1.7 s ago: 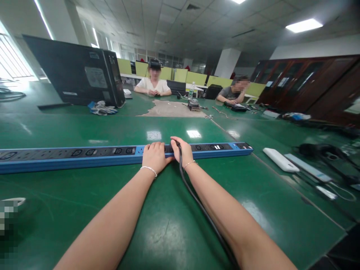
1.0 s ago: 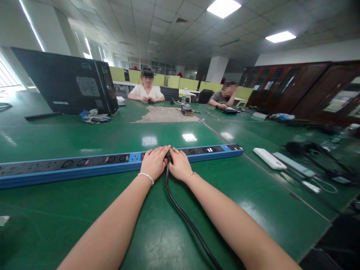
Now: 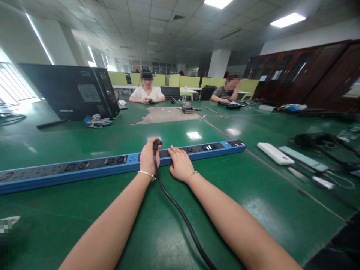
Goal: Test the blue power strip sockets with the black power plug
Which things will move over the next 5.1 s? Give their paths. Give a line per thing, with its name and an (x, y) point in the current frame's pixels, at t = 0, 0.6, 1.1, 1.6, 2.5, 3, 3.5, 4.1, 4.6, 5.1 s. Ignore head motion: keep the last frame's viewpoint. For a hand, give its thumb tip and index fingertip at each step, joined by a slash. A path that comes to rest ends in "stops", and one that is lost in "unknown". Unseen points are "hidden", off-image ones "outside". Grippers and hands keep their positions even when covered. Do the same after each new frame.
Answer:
black power plug with cord: (157, 143) (129, 155) (132, 158) (96, 156) (92, 162) (128, 154) (131, 157) (153, 151) (164, 153) (163, 154)
left hand: (160, 146)/(159, 140) (133, 157)/(132, 149) (135, 160)/(136, 153) (98, 159)/(98, 150) (94, 163)/(93, 156) (131, 156)/(131, 149) (134, 159)/(135, 153) (156, 153)/(154, 146) (167, 154)/(166, 149) (160, 161)/(161, 148)

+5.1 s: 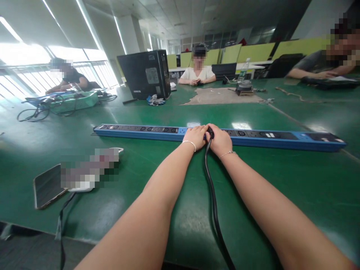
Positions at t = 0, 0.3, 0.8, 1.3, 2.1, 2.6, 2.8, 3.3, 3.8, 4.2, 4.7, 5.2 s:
black power plug with cord: (210, 132) (211, 132) (241, 127) (257, 126) (257, 129) (254, 132) (282, 121) (294, 130) (292, 133) (324, 132) (313, 133) (304, 134)
right hand: (207, 134)/(207, 125) (208, 132)/(208, 126) (241, 125)/(240, 121) (258, 125)/(255, 121) (255, 130)/(253, 125) (252, 133)/(249, 128) (285, 124)/(284, 118) (296, 131)/(294, 126) (291, 135)/(290, 130) (332, 130)/(329, 125) unknown

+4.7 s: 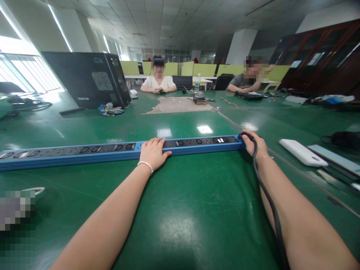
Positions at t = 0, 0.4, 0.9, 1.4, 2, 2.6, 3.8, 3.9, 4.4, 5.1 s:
black power plug with cord: (246, 135) (242, 136) (247, 133) (235, 135) (234, 137) (211, 136) (190, 136) (181, 138) (173, 139) (170, 141)

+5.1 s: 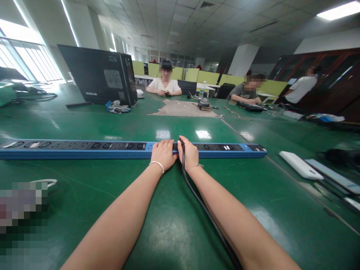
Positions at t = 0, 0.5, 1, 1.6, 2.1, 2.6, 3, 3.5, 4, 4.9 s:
black power plug with cord: (181, 144) (184, 144) (181, 148) (181, 149) (183, 149) (180, 147) (161, 128) (147, 141) (148, 145) (112, 143)
left hand: (176, 151)/(174, 141) (179, 154)/(174, 141) (178, 154)/(175, 141) (186, 140)/(179, 142) (189, 146)/(185, 145) (185, 144)/(181, 142) (167, 127)/(160, 125) (153, 141)/(147, 140) (155, 143)/(150, 142) (120, 141)/(115, 141)
right hand: (179, 141)/(178, 137) (182, 144)/(182, 138) (181, 148)/(178, 140) (184, 156)/(183, 141) (184, 156)/(186, 144) stops

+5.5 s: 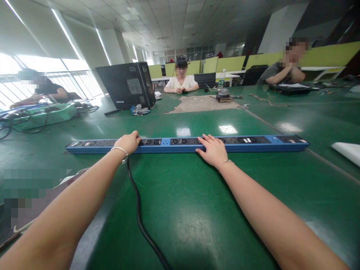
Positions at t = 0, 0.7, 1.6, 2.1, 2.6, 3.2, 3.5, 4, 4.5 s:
black power plug with cord: (135, 142) (145, 138) (160, 140) (163, 140) (162, 141) (188, 137) (189, 137) (192, 141) (192, 140)
left hand: (140, 138)/(137, 139) (150, 134)/(147, 135) (166, 137)/(163, 137) (167, 138)/(165, 137) (167, 137)/(164, 137) (192, 134)/(190, 134) (193, 136)/(190, 134) (197, 137)/(192, 135) (187, 143)/(183, 135)

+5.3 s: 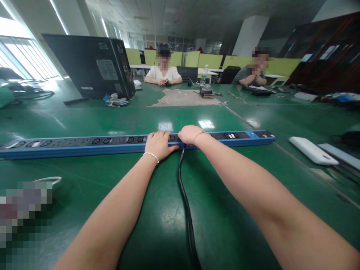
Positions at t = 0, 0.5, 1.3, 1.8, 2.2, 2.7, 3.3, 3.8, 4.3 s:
black power plug with cord: (184, 137) (189, 117) (223, 135) (222, 135) (242, 117) (251, 132) (248, 135) (266, 120) (258, 134)
right hand: (178, 137)/(180, 139) (184, 117)/(192, 126) (220, 132)/(225, 131) (218, 134)/(223, 132) (238, 117)/(244, 118) (247, 131)/(250, 133) (245, 132)/(250, 131) (265, 121)/(267, 123) (254, 131)/(258, 132)

